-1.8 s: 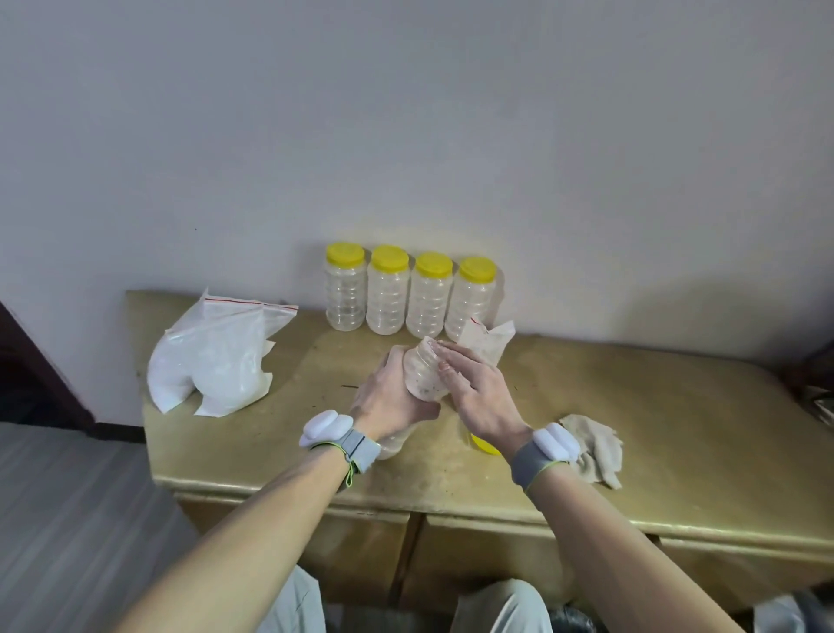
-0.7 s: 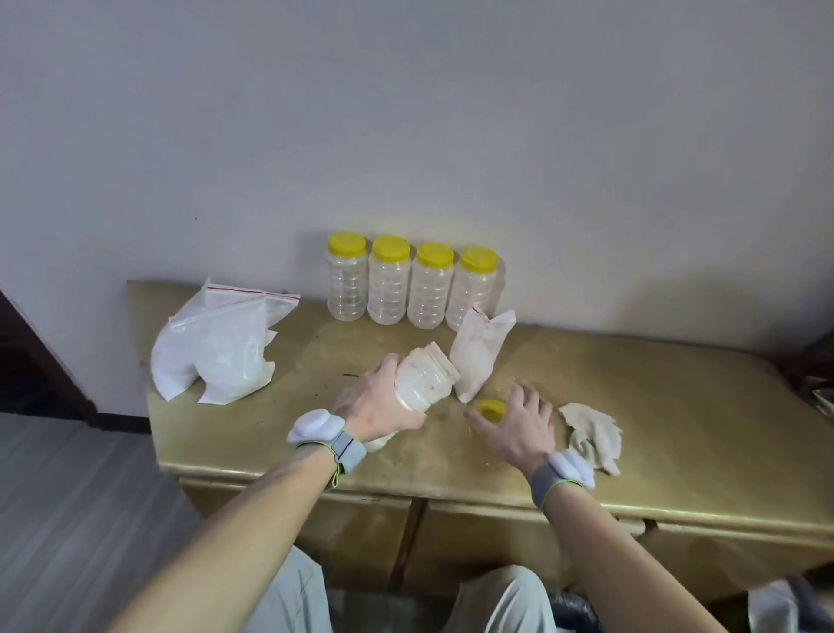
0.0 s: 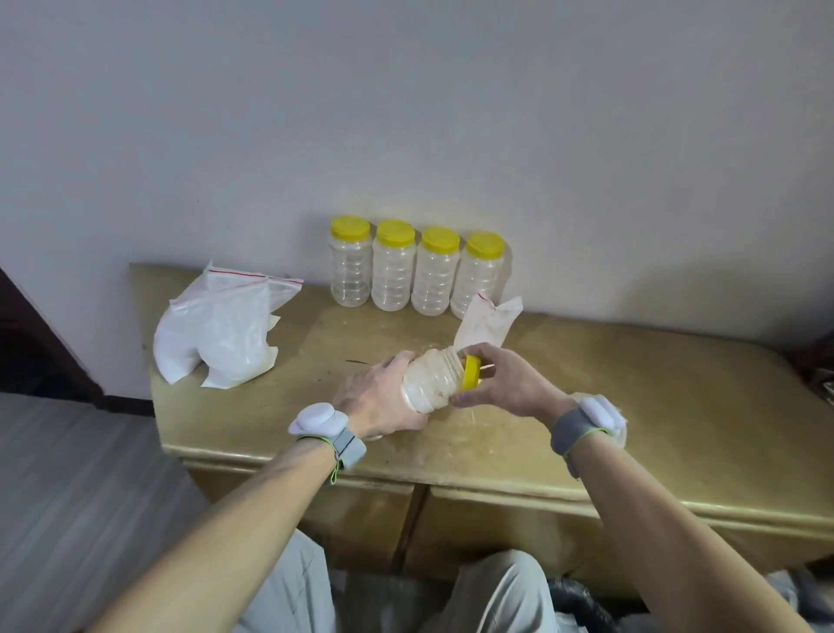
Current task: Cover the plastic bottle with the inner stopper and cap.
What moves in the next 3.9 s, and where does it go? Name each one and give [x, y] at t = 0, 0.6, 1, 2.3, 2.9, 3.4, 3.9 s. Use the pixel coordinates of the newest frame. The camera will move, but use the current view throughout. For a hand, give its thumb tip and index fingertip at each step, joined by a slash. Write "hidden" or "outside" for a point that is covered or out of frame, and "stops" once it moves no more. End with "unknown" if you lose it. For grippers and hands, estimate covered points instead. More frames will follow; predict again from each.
clear ribbed plastic bottle: [417, 389] [417, 389] [417, 389] [407, 383] [412, 395] [455, 349] [568, 249]
yellow screw cap: [470, 372] [454, 365] [456, 368] [444, 362] [456, 382] [486, 308] [608, 181]
left hand: [430, 416]/[419, 354] [431, 417]/[416, 355] [429, 416]/[416, 352] [424, 409]/[409, 350] [421, 420]/[412, 360] [468, 380]/[442, 312] [500, 272]/[493, 247]
right hand: [447, 403]/[460, 357] [450, 371]/[449, 350] [468, 349]/[464, 398] [454, 353]/[448, 350] [436, 354]/[450, 371] [468, 306]/[481, 322] [579, 183]/[609, 190]

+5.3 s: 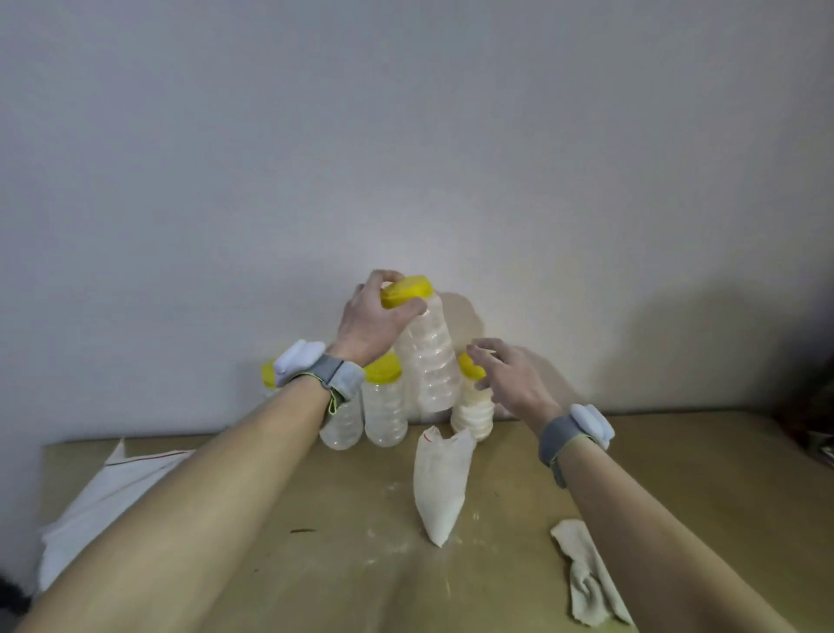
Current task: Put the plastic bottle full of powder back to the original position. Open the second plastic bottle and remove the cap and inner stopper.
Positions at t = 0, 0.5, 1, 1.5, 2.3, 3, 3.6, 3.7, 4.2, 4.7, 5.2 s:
clear ribbed plastic bottle: [426, 352] [332, 430] [327, 497] [336, 537] [358, 535] [394, 532] [391, 528] [388, 529] [379, 533] [380, 517] [396, 520]
yellow screw cap: [407, 290] [293, 356] [359, 497] [359, 539] [397, 553] [478, 563] [470, 571] stops
translucent inner stopper: hidden hidden hidden hidden hidden [392, 475] [418, 508] [416, 510] [410, 517] [486, 470] [521, 517]
left hand: [426, 302]/[407, 281] [323, 370]/[319, 388] [340, 544]/[323, 468] [327, 594]/[325, 534] [352, 583]/[371, 510] [428, 568]/[385, 480] [392, 585]/[397, 482] [383, 592]/[394, 490] [368, 593]/[385, 493] [404, 546]/[376, 464] [432, 551]/[378, 462]
right hand: [469, 346]/[470, 345] [366, 419]/[359, 424] [345, 454]/[332, 479] [329, 526]/[359, 539] [365, 561]/[396, 533] [455, 583]/[492, 541] [429, 544]/[420, 545] [425, 548]/[417, 551] [414, 548]/[407, 554] [487, 489]/[482, 498] [538, 543]/[534, 557]

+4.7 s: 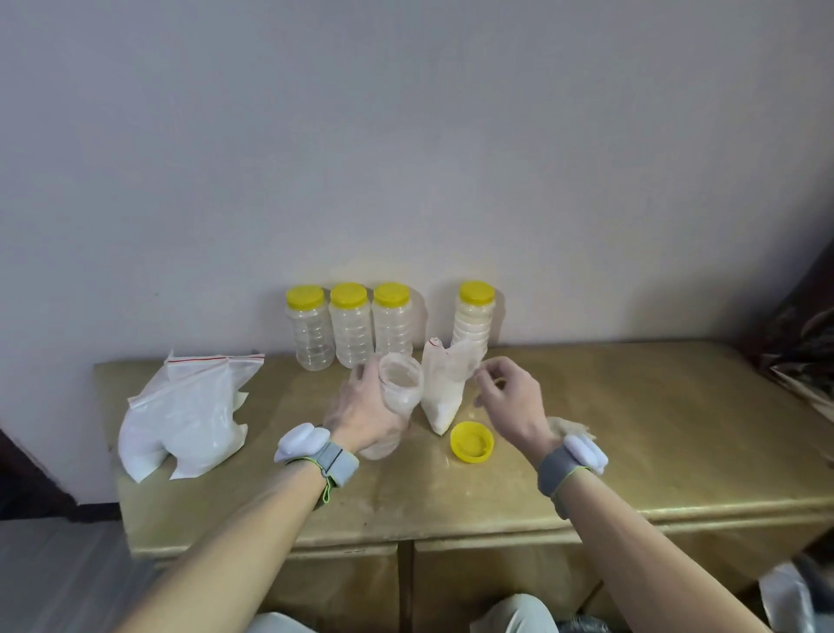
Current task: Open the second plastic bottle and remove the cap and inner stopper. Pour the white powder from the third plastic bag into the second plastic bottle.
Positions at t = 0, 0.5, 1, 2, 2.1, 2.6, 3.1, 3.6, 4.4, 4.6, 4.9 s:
clear ribbed plastic bottle: [392, 406] [405, 409] [403, 415] [403, 415] [403, 415] [403, 415] [403, 415] [403, 415] [388, 428] [382, 436] [381, 440]
translucent inner stopper: [480, 373] [510, 418] stops
small zip bag of white powder: [444, 384] [444, 384] [444, 384] [463, 371] [470, 355] [484, 348] [467, 355] [436, 340] [407, 351] [390, 355] [393, 360]
left hand: [413, 417]/[389, 359] [436, 419]/[390, 359] [482, 360]/[456, 311] [455, 329]/[447, 332] [462, 312]/[454, 312] [474, 297]/[464, 309] [407, 362]/[418, 357] [408, 374]/[405, 376] [401, 407]/[380, 378] [398, 418]/[384, 373] [409, 410]/[395, 369]
right hand: [480, 373]/[476, 378] [521, 423]/[517, 437] [473, 435]/[488, 422] [468, 427]/[488, 422] [467, 414]/[488, 423] [493, 327]/[456, 343] [475, 335]/[480, 340] [429, 320]/[443, 311] [406, 316]/[425, 317] [394, 322]/[410, 324] [402, 329]/[418, 330]

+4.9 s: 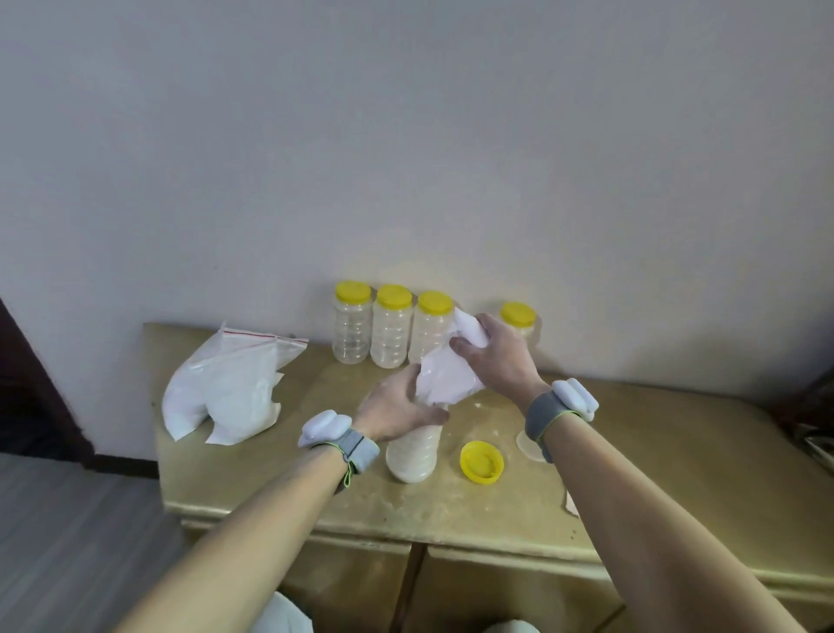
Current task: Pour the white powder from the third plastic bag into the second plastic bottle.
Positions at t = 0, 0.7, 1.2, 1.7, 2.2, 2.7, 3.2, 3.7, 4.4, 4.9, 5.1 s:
left hand: [450, 415]/[438, 374] [450, 413]/[436, 368] [457, 411]/[430, 367] [462, 417]/[428, 360] [416, 376]/[416, 371] [411, 372]/[410, 374] [415, 374]/[412, 352] [403, 348]/[405, 355] [428, 343]/[424, 341] [406, 325]/[405, 336] [406, 323]/[410, 337]
right hand: [454, 337]/[467, 340] [436, 344]/[442, 344] [435, 330]/[449, 340] [436, 340]/[446, 339] [445, 347]/[454, 340] [445, 344]/[451, 333] [450, 348]/[451, 337] [443, 359]/[457, 361] [447, 351]/[448, 344] [451, 344]/[462, 351] [471, 335]/[469, 352]

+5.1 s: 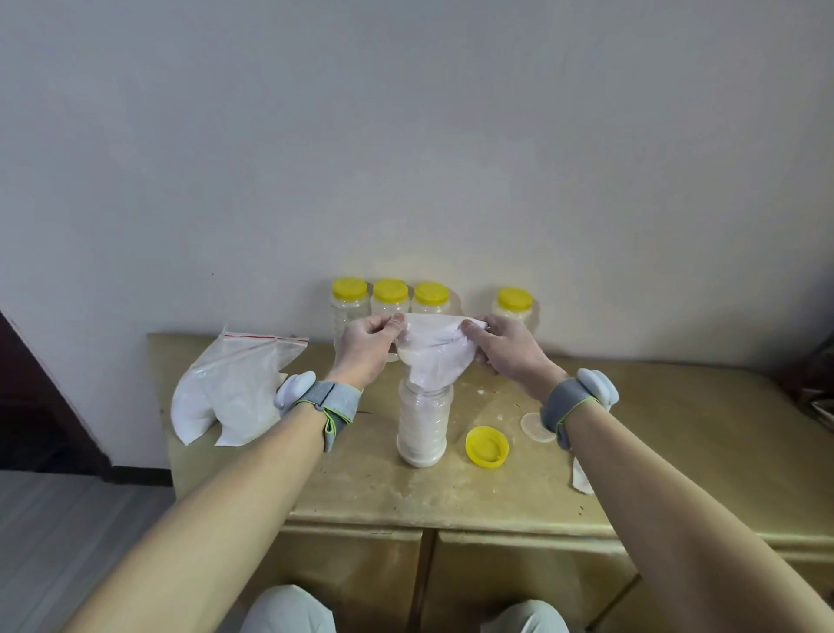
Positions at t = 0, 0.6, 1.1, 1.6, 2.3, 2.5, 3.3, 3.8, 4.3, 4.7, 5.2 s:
left hand: [401, 315]/[405, 328] [415, 318]/[411, 330] [413, 325]/[407, 336] [441, 340]/[418, 342] [427, 337]/[408, 346] [413, 337]/[413, 339] [423, 321]/[419, 333] [424, 321]/[418, 331] [423, 318]/[420, 327] [427, 314]/[424, 326] [429, 315]/[424, 325]
right hand: [465, 322]/[465, 339] [457, 331]/[459, 333] [457, 330]/[459, 331] [455, 330]/[461, 336] [452, 330]/[457, 336] [455, 335]/[462, 330] [454, 324]/[466, 332] [443, 326]/[455, 323] [445, 339]/[456, 333] [447, 326]/[456, 332] [451, 324]/[456, 331]

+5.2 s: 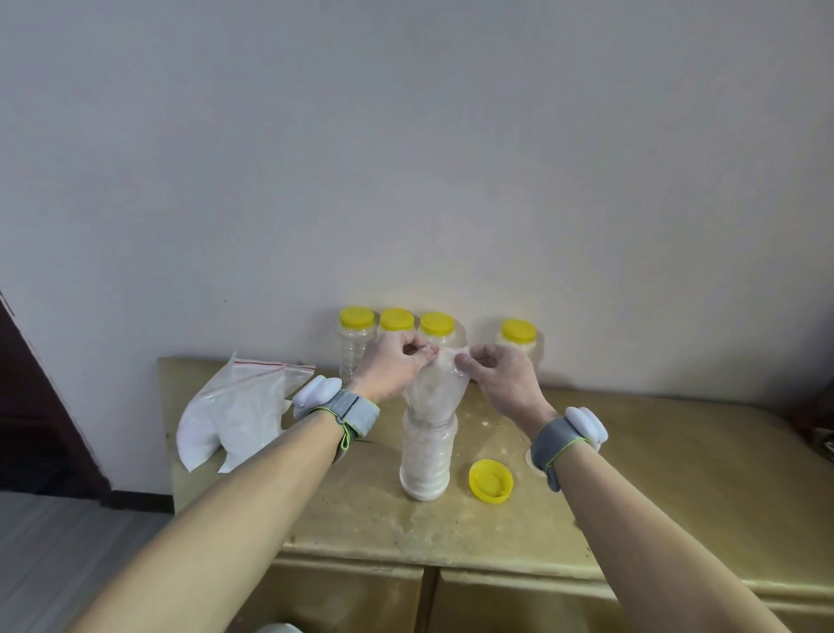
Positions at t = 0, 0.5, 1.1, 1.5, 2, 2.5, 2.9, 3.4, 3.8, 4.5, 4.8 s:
left hand: [435, 346]/[429, 357] [417, 372]/[407, 371] [419, 361]/[409, 369] [418, 360]/[410, 370] [439, 365]/[424, 366] [443, 431]/[437, 398] [457, 423]/[443, 396] [456, 425]/[443, 392] [456, 428]/[439, 386] stops
right hand: [456, 356]/[461, 362] [468, 355]/[468, 356] [473, 357]/[477, 362] [475, 359]/[473, 365] [439, 393]/[448, 362] [449, 368]/[450, 374] [457, 350]/[463, 361] [452, 353]/[459, 364] [450, 360]/[464, 368] [473, 342]/[466, 342] [468, 356]/[461, 355]

